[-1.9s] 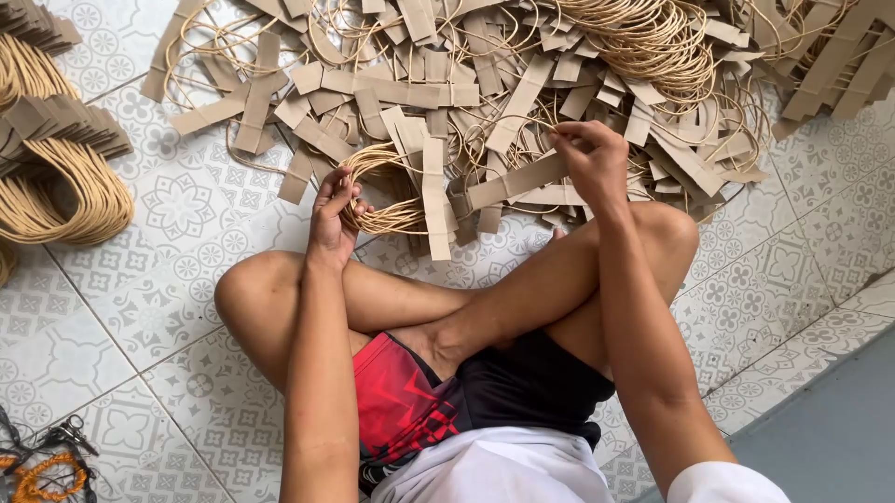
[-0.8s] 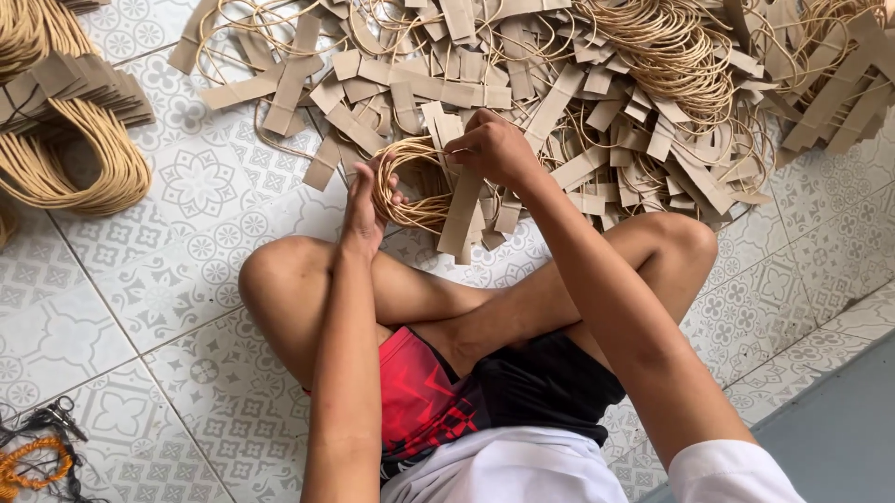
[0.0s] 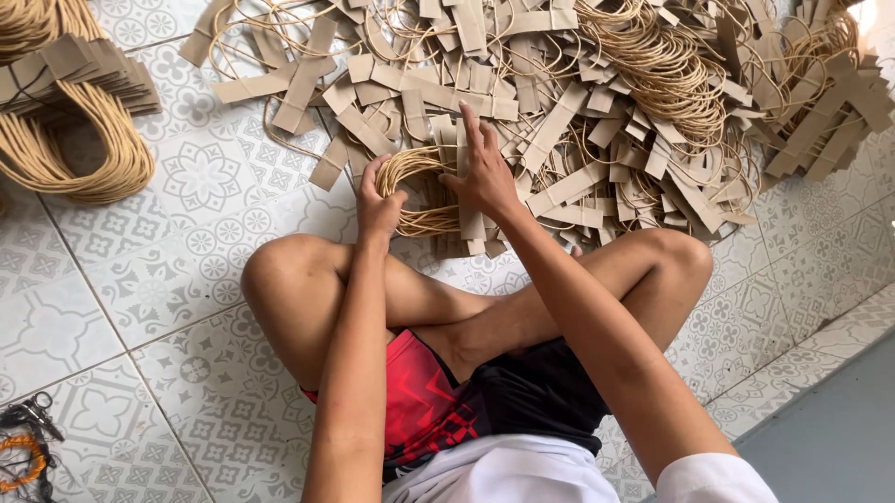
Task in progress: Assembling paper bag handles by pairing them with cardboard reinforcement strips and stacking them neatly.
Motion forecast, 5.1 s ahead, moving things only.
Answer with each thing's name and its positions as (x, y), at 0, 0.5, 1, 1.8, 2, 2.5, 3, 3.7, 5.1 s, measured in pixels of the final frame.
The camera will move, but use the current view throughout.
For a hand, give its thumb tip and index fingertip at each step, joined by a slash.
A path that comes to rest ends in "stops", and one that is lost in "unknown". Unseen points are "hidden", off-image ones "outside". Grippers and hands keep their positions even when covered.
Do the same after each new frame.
stack of paper bag handles: (439, 190) (444, 192) (438, 192) (424, 190) (415, 190) (415, 186) (420, 182) stops
paper handle with cardboard strip: hidden hidden hidden (496, 220) (506, 205) (533, 165) (533, 154) (534, 137) (522, 219)
left hand: (405, 196)/(389, 154) (400, 200)/(391, 147) (398, 187)/(385, 173) (394, 181)/(372, 167) (380, 185)/(369, 171) (382, 184)/(368, 169) (398, 189)/(369, 160) (513, 142)/(513, 153) (556, 219)/(537, 206)
right hand: (444, 180)/(465, 101) (431, 188)/(431, 106) (420, 188)/(436, 113) (495, 207)/(505, 202) (514, 190)/(527, 188) (538, 179)/(566, 182) (573, 145)/(576, 143) (602, 135)/(602, 135) (571, 140)/(558, 157)

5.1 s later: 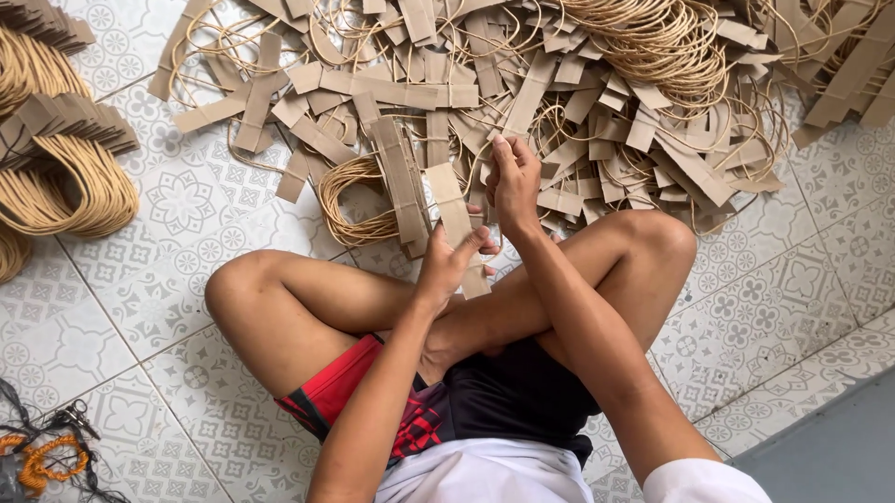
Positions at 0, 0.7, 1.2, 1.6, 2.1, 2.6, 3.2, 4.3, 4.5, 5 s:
stack of paper bag handles: (378, 196) (378, 196) (378, 196) (378, 196) (378, 196) (378, 196) (378, 205) (389, 200) (388, 199) (398, 210)
paper handle with cardboard strip: (459, 226) (470, 238) (384, 208) (414, 231) (414, 205) (400, 182) hidden hidden hidden hidden
left hand: (487, 226)/(477, 210) (480, 225)/(490, 236) (384, 207)/(399, 195) (372, 226)/(387, 224) (385, 240)/(368, 240) (312, 184)/(289, 173) (353, 217)/(323, 193) (351, 213)/(349, 204) (349, 206)/(344, 199) (360, 209)/(358, 201)
right hand: (503, 137)/(495, 156) (493, 138)/(480, 156) (449, 192)/(432, 188) (443, 193)/(435, 187) (462, 151)/(455, 131) (403, 188)/(414, 155) (368, 214)/(401, 141) (390, 211)/(421, 167) (373, 213)/(413, 163) (398, 222)/(412, 180)

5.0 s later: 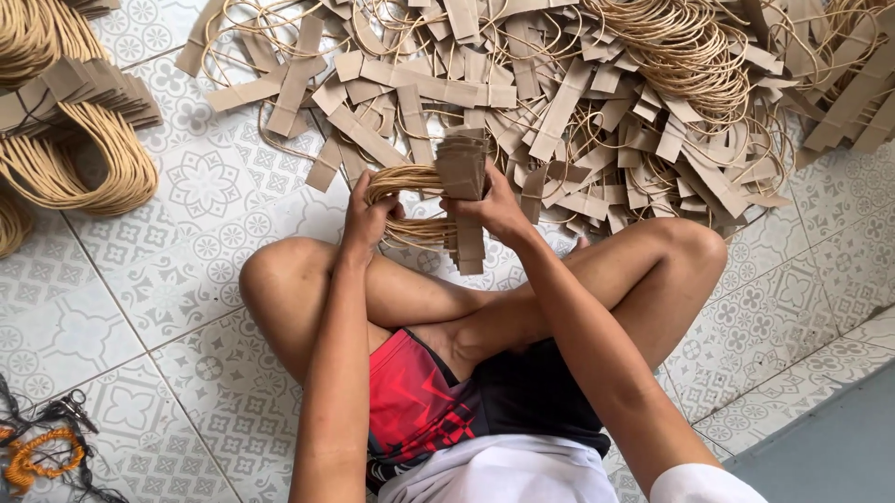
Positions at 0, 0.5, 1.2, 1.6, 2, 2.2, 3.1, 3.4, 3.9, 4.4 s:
stack of paper bag handles: (436, 198) (454, 200) (435, 215) (432, 218) (431, 219) (426, 222) (427, 203) (422, 214) (428, 203) (431, 211)
paper handle with cardboard strip: hidden hidden hidden hidden hidden hidden (529, 193) (529, 193) (536, 191) (495, 167)
left hand: (394, 196)/(394, 187) (388, 181)/(403, 164) (397, 186)/(385, 164) (402, 186)/(389, 169) (404, 180)/(391, 168) (399, 175)/(387, 169) (386, 172)/(375, 174) (380, 170)/(376, 175) (367, 165)/(377, 171) (375, 176)/(385, 176)
right hand: (440, 210)/(455, 169) (465, 195)/(474, 170) (448, 202)/(498, 119) (437, 187)/(437, 175) (422, 187)/(423, 173) (412, 210)/(413, 169) (403, 241)/(414, 243) (434, 235)/(422, 212) (541, 167)/(551, 163) (478, 185)/(459, 173)

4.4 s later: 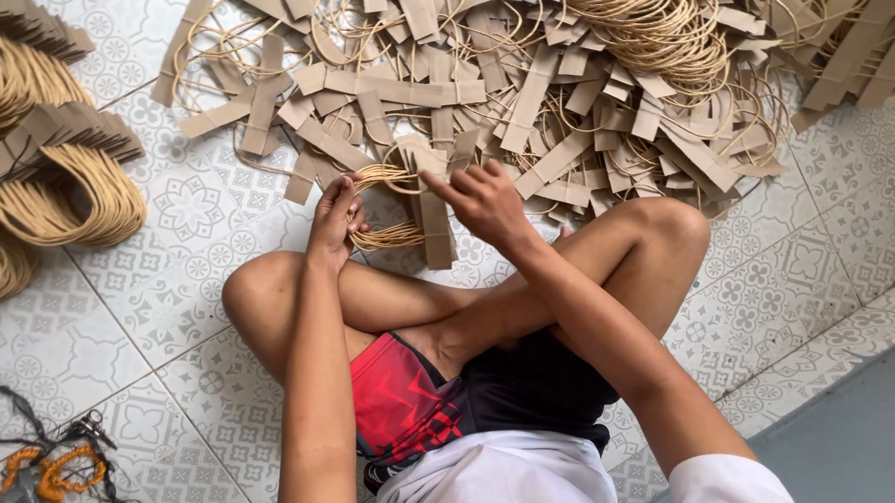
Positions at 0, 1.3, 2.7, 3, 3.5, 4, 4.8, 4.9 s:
paper handle with cardboard strip: (456, 162) (437, 185) (432, 191) hidden hidden hidden hidden hidden
left hand: (344, 180)/(356, 179) (355, 182)/(360, 185) (369, 204)/(343, 167) (361, 213)/(335, 174) (365, 213)/(333, 174) (363, 223)/(361, 200) (373, 225)/(369, 191) (371, 224)/(367, 189)
right hand: (442, 182)/(421, 172) (447, 176)/(447, 180) (427, 201)/(442, 147) (402, 222)/(420, 164) (411, 219)/(423, 161) (409, 223)/(414, 166) (420, 205)/(404, 145) (406, 216)/(405, 146)

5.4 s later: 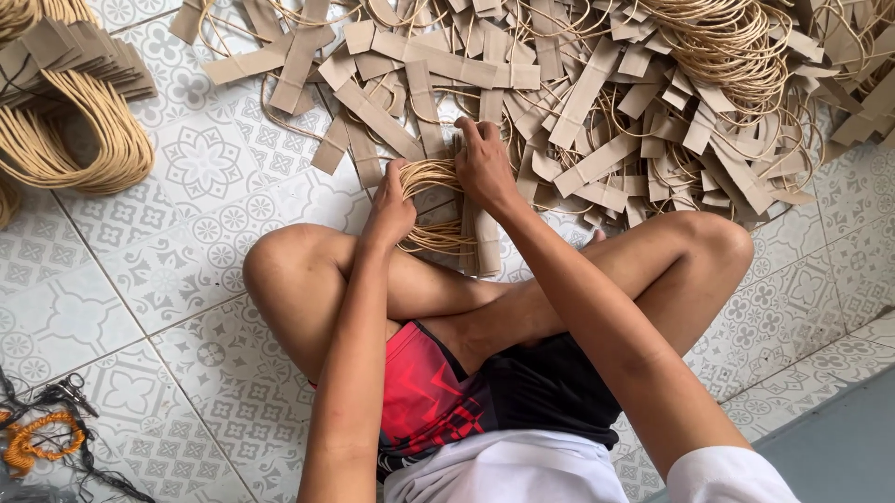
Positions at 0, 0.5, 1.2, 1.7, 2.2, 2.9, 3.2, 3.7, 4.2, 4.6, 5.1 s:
paper handle with cardboard strip: (585, 95) (585, 95) (585, 95) (585, 95) (585, 95) (585, 95) (585, 95) (585, 95) (585, 95) (582, 95) (665, 75)
left hand: (402, 202)/(408, 164) (405, 205)/(412, 172) (412, 195)/(426, 153) (403, 198)/(420, 164) (408, 196)/(418, 172) (412, 199)/(422, 173) (412, 199)/(420, 174) (417, 189)/(426, 166) (425, 196)/(426, 168) (425, 209)/(419, 164) (430, 202)/(418, 163)
right hand: (464, 153)/(455, 123) (449, 158)/(456, 145) (449, 131)/(457, 115) (462, 191)/(471, 109) (464, 183)/(475, 135) (470, 207)/(473, 147) (462, 203)/(473, 122) (469, 141)/(466, 137) (530, 115)/(540, 101) (563, 128)/(598, 109) (629, 134)/(637, 122)

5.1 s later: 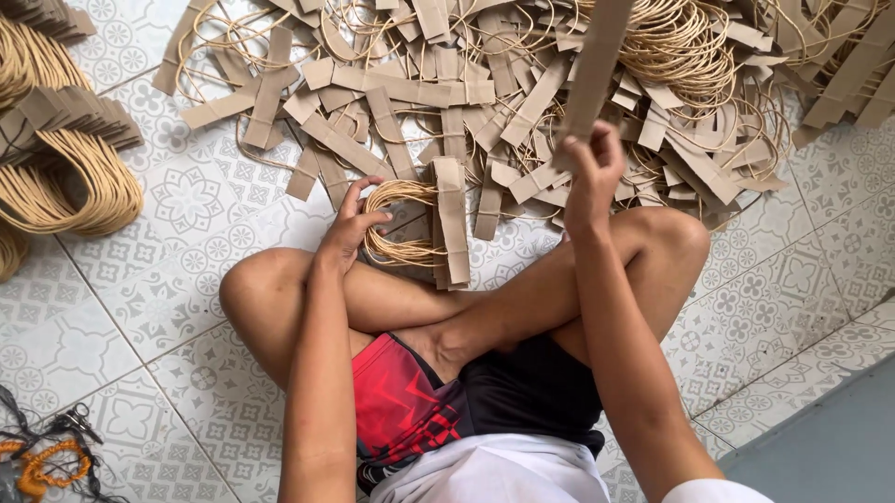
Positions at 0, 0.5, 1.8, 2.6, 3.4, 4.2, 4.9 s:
stack of paper bag handles: (420, 224) (420, 224) (425, 224) (427, 221) (421, 217) (418, 204) (424, 207)
paper handle with cardboard strip: (593, 77) (456, 205) hidden hidden hidden hidden hidden
left hand: (392, 215)/(379, 179) (373, 179)/(371, 170) (397, 233)/(376, 182) (415, 222)/(379, 180) (410, 212)/(386, 195) (394, 209)/(377, 196) (390, 205)/(378, 193)
right hand: (563, 135)/(572, 123) (463, 249)/(473, 231) (406, 181)/(411, 176) (398, 193)/(386, 170) (406, 192)/(404, 152) (425, 214)/(443, 145) (482, 175)/(480, 160)

